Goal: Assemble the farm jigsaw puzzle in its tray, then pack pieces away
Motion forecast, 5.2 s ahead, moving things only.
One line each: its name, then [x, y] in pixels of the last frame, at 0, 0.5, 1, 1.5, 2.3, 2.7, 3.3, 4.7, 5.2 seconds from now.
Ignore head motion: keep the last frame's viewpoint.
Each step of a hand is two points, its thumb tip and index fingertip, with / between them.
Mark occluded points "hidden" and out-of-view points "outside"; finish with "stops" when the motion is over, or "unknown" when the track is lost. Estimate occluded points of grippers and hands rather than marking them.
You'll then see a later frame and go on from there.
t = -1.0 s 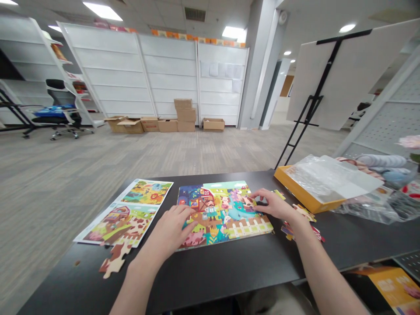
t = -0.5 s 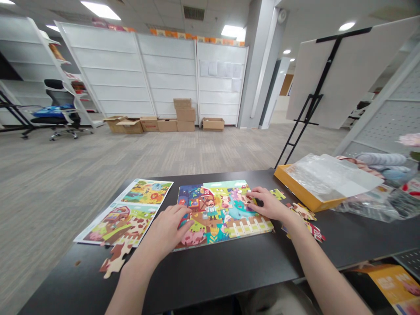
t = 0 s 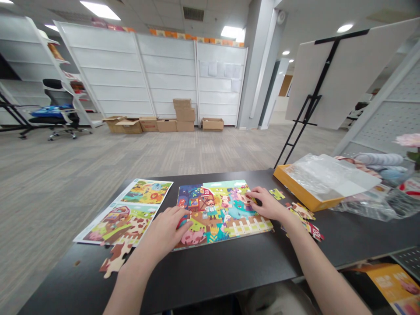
cream and brown cow puzzle piece: hidden hidden hidden hidden [301, 211] [299, 208] [229, 206] [229, 208] [256, 203]
left hand: [189, 220]/[190, 217] [189, 217]/[189, 213] [226, 229]/[225, 225] [245, 237]/[244, 224] [241, 239]/[242, 225] [211, 240]/[217, 215] [221, 214]/[219, 199] [225, 212]/[223, 207] [244, 235]/[242, 224]
right hand: [252, 202]/[245, 197] [279, 187]/[276, 186] [290, 201]/[286, 201] [280, 196]/[283, 198] [300, 213]/[304, 212] [301, 210]/[303, 203] [232, 200]/[234, 200] [234, 207]/[236, 205] [260, 203]/[262, 203]

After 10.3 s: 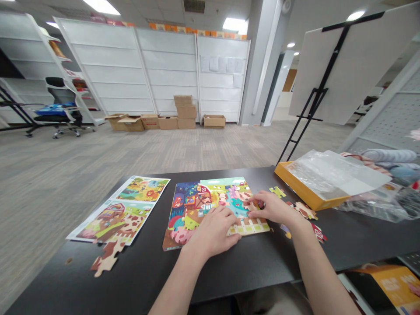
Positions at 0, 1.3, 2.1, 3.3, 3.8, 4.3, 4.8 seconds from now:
red barn puzzle piece: [318, 233] [318, 233] [318, 233] [319, 232] [322, 233] [201, 220] [187, 201]
left hand: [239, 237]/[240, 228] [239, 238]/[240, 229] [239, 237]/[240, 228] [240, 236]/[239, 229] [229, 235]/[230, 229] [194, 222]/[194, 211] [187, 209]/[187, 198]
right hand: [249, 215]/[248, 205] [251, 211]/[250, 204] [250, 208]/[251, 209] [305, 218]/[306, 215] [311, 243]/[308, 225] [209, 235]/[193, 219] [195, 205]/[194, 196]

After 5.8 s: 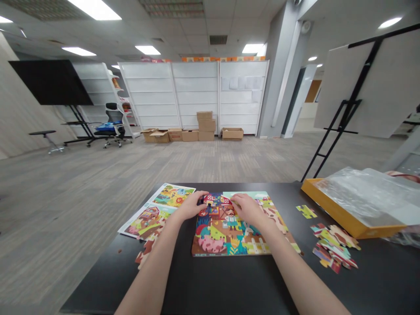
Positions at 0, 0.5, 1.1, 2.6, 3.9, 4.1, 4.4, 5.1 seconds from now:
brown-spotted cow puzzle piece: [144, 254] [144, 254] [144, 254] [147, 254] [262, 222] [264, 224] [264, 224] [258, 208]
left hand: [207, 205]/[210, 195] [204, 206]/[207, 198] [201, 205]/[205, 198] [147, 255]/[144, 251] [250, 221]/[259, 220] [252, 225]/[261, 225] [253, 226]/[263, 225] [254, 206]/[254, 202]
right hand: [234, 203]/[230, 203] [234, 204]/[230, 203] [233, 204]/[230, 203] [233, 205]/[230, 204] [262, 219]/[265, 219] [264, 220]/[267, 221] [265, 222]/[267, 222] [262, 209]/[266, 212]

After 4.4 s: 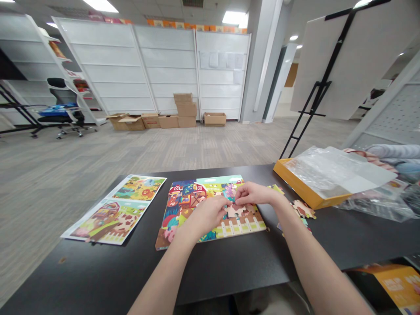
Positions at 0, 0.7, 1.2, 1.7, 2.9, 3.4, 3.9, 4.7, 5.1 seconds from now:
brown-spotted cow puzzle piece: [234, 208] [227, 193] [227, 196] [228, 196] [225, 193] [235, 193] [230, 196] stops
left hand: [224, 211]/[233, 209] [223, 191]/[225, 187] [229, 200]/[228, 195] [228, 200]/[229, 196] [223, 197]/[221, 186] [205, 195]/[209, 195] [221, 205]/[223, 203] [219, 208]/[227, 203] [221, 206]/[225, 206]
right hand: [235, 206]/[238, 205] [230, 194]/[236, 196] [232, 186]/[232, 193] [231, 194]/[233, 197] [229, 191]/[230, 193] [236, 186]/[239, 186] [231, 191]/[232, 192] [241, 197]/[241, 199] [241, 199]/[242, 203]

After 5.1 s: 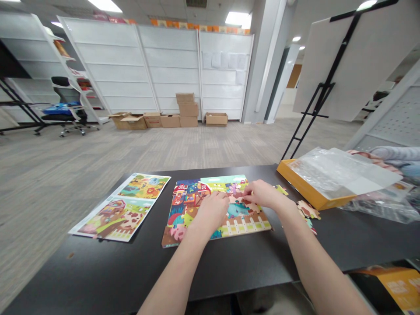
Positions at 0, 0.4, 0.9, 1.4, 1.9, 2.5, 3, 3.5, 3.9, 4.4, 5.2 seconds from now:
right hand: [246, 198]/[246, 202] [248, 199]/[246, 205] [250, 199]/[246, 202] [246, 199]/[244, 202] [246, 199]/[247, 205] [247, 198]/[245, 203] [247, 199]/[244, 202] [249, 200]/[245, 204] [245, 198]/[244, 200] [275, 188]/[279, 183] [275, 191]/[277, 182]

